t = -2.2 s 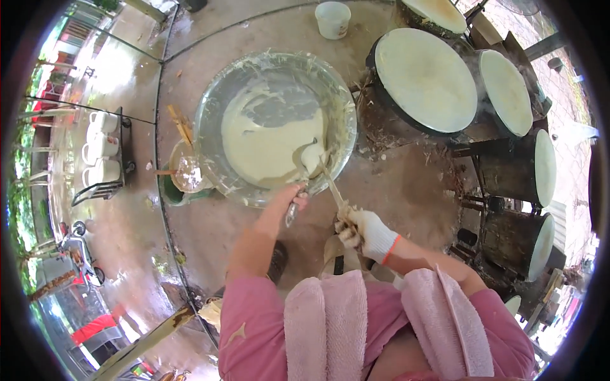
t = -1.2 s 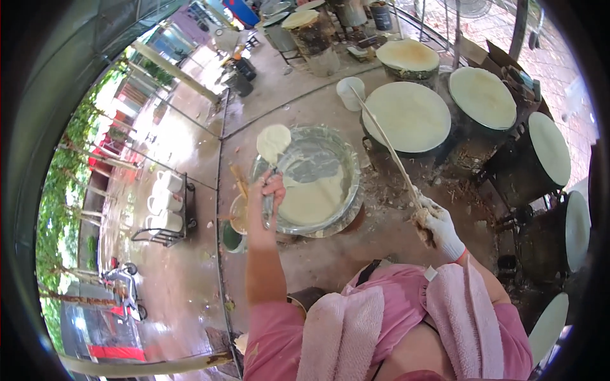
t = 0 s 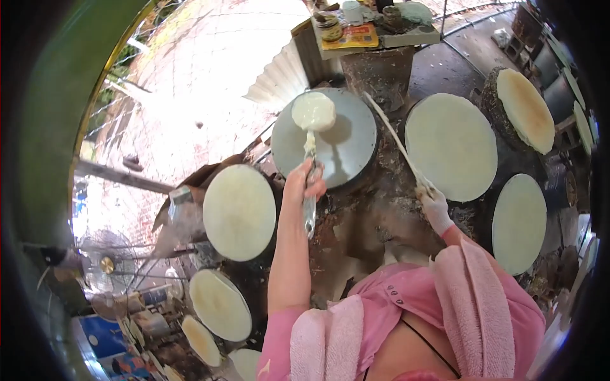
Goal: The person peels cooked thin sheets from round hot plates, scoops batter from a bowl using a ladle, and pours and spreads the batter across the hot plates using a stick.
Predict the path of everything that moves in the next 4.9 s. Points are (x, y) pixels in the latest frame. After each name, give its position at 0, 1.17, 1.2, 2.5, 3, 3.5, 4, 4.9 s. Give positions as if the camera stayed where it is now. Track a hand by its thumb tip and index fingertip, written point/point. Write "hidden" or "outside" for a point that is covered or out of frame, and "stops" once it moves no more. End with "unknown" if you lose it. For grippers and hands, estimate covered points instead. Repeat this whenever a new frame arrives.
metal ladle: (311, 152) (260, 176) (260, 177) (285, 213) (273, 183) (312, 209) (255, 194) (274, 216)
long wooden spreading stick: (400, 146) (358, 125) (350, 120) (325, 135) (330, 139) (337, 155) (311, 169) (351, 167)
left hand: (308, 159)/(321, 170) (268, 190)/(267, 194) (268, 191)/(267, 194) (298, 224)/(300, 229) (284, 195)/(280, 200) (320, 232)/(314, 232) (267, 214)/(269, 218) (291, 229)/(293, 234)
right hand: (420, 191)/(419, 175) (366, 147)/(364, 139) (363, 149)/(360, 141) (361, 130)/(351, 130) (367, 125)/(355, 125) (383, 142)/(374, 140) (322, 190)/(326, 192) (377, 182)/(382, 181)

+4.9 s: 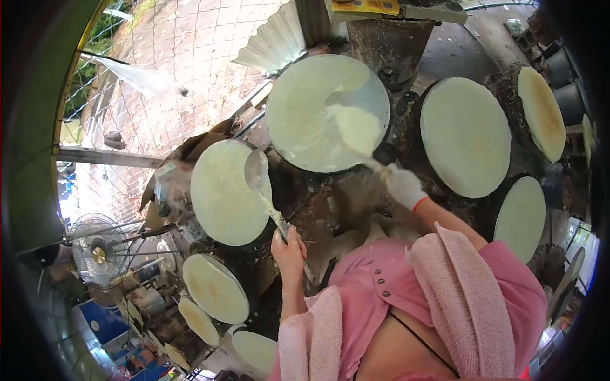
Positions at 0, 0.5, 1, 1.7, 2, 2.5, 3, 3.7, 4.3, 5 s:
metal ladle: (273, 211) (286, 205) (288, 202) (289, 111) (318, 128) (330, 144) (266, 204) (237, 356) (262, 379) outside
long wooden spreading stick: (356, 152) (361, 108) (384, 102) (370, 133) (385, 150) (359, 153) (396, 123) (212, 246) (171, 270) (143, 310)
thin round cooked sheet: (215, 288) (215, 288) (215, 288) (215, 288) (215, 288) (215, 288) (215, 288) (215, 288) (207, 309) (173, 315)
left hand: (292, 227)/(294, 232) (305, 225)/(307, 228) (307, 222)/(309, 226) (294, 117)/(293, 121) (322, 132)/(323, 137) (324, 151)/(326, 156) (263, 230)/(277, 223) (244, 362)/(249, 355) outside outside
right hand: (384, 172)/(390, 171) (392, 130)/(398, 113) (395, 142)/(391, 132) (388, 150)/(383, 150) (401, 169)/(394, 167) (373, 166)/(371, 172) (400, 151)/(397, 144) (242, 253)/(245, 243) (203, 269)/(194, 259) (150, 312)/(146, 306)

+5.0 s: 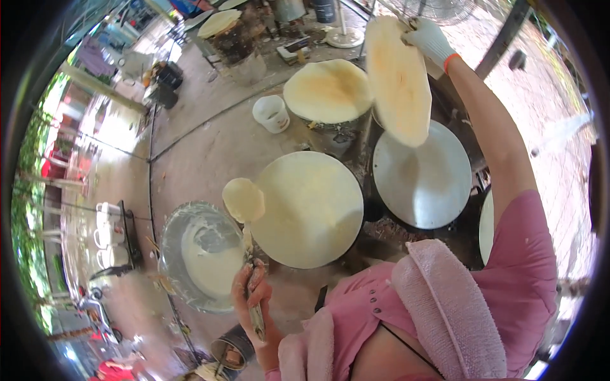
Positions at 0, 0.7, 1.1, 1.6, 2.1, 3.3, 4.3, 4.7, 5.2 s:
metal ladle: (249, 248) (249, 263) (227, 248) (329, 165) (426, 166) (342, 198) (339, 218) (352, 208) (388, 237)
long wooden spreading stick: (405, 27) (294, 127) (331, 115) (436, 190) (449, 169) (413, 167) (412, 160) (413, 165) (444, 187)
thin round cooked sheet: (398, 81) (326, 87) (333, 90) stops
left hand: (240, 271)/(252, 265) (250, 292)/(258, 284) (228, 276)/(237, 269) (332, 185)/(337, 193) (431, 175)/(426, 180) (350, 220)/(349, 223) (349, 237)/(342, 237) (356, 233)/(347, 229) (375, 264)/(371, 260)
right hand: (404, 40)/(407, 35) (334, 117)/(327, 111) (373, 141)/(367, 122) (442, 241)/(451, 222) (458, 216)/(465, 202) (436, 200)/(432, 197) (448, 174)/(441, 168) (450, 179)/(443, 174) (449, 230)/(440, 233)

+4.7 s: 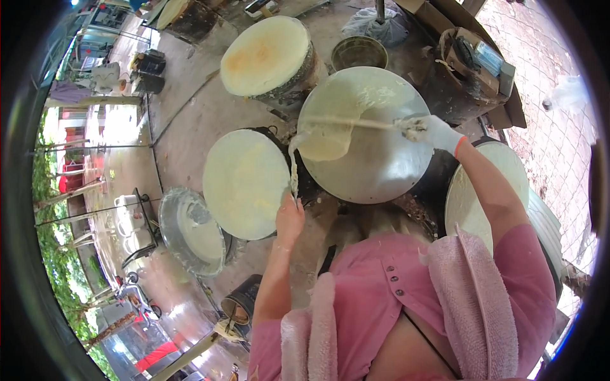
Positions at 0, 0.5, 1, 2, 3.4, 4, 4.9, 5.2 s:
metal ladle: (294, 176) (330, 207) (260, 207) (286, 221) (293, 201) (311, 154) (316, 193) (264, 221)
long wooden spreading stick: (360, 123) (398, 149) (379, 159) (384, 172) (408, 142) (389, 150) (380, 175) (357, 188)
left hand: (298, 202)/(290, 199) (314, 236)/(312, 231) (264, 229)/(264, 225) (300, 243)/(300, 243) (303, 226)/(303, 231) (319, 167)/(318, 175) (304, 201)/(307, 202) (258, 239)/(267, 238)
right hand: (410, 137)/(403, 130) (403, 203)/(396, 204) (370, 201)/(370, 201) (407, 200)/(411, 190) (420, 180)/(415, 176) (427, 176)/(423, 169) (397, 208)/(395, 205) (403, 207)/(401, 199)

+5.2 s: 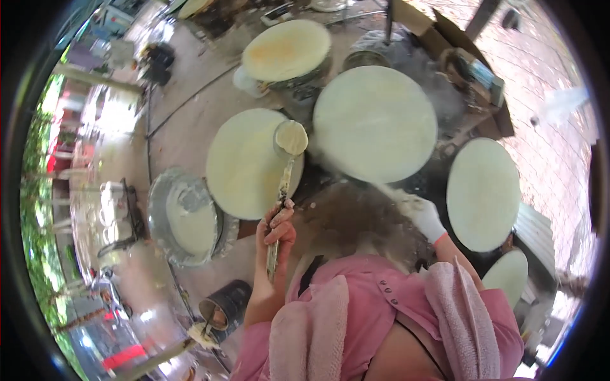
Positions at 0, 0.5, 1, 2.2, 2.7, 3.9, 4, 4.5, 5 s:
metal ladle: (284, 186) (196, 236) (218, 212) (141, 236) (159, 216) outside outside (464, 370) (482, 362)
long wooden spreading stick: (367, 180) (326, 178) (227, 222) (236, 254) (277, 251) outside outside outside outside
thin round cooked sheet: hidden hidden hidden (434, 378) (434, 378) (434, 378) (434, 378) (433, 372) outside
left hand: (273, 206)/(285, 204) (202, 244)/(207, 245) (221, 229)/(222, 229) (139, 240)/(144, 238) (161, 230)/(169, 233) outside outside (468, 368)/(461, 369) (487, 360)/(475, 364)
right hand: (410, 200)/(408, 194) (347, 214)/(345, 211) (226, 228)/(228, 236) (262, 304)/(261, 295) (276, 297)/(279, 290) outside outside outside outside

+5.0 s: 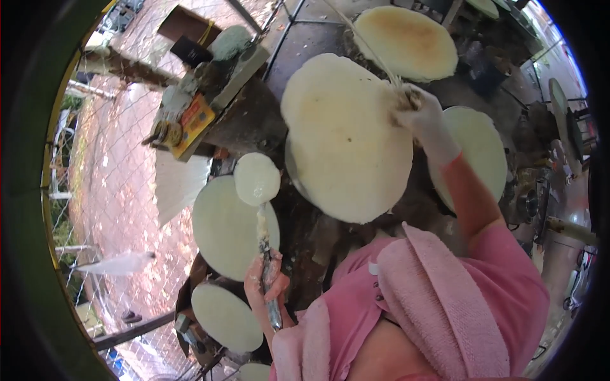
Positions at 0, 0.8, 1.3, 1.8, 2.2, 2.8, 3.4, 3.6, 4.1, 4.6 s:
metal ladle: (264, 236) (315, 192) (356, 152) (321, 133) (294, 164) (268, 210) (288, 247) (290, 244) (285, 227) (303, 224)
long wooden spreading stick: (367, 46) (364, 64) (380, 69) (388, 139) (390, 143) (359, 140) (339, 141) (356, 131) (336, 151) (351, 165)
thin round cooked sheet: (348, 138) (407, 42) stops
left hand: (255, 255)/(276, 253) (303, 216)/(322, 216) (350, 166)/(364, 179) (325, 158)/(316, 153) (301, 185)/(301, 189) (281, 230)/(284, 233) (304, 262)/(306, 266) (305, 260)/(307, 265) (300, 238)/(297, 245) (316, 247)/(308, 251)
right hand: (394, 112)/(392, 95) (415, 65)/(409, 60) (423, 104)/(421, 83) (406, 183)/(411, 173) (396, 180)/(396, 169) (390, 165)/(386, 155) (384, 154)/(379, 152) (389, 137)/(382, 133) (383, 146)/(376, 144) (388, 158)/(382, 155)

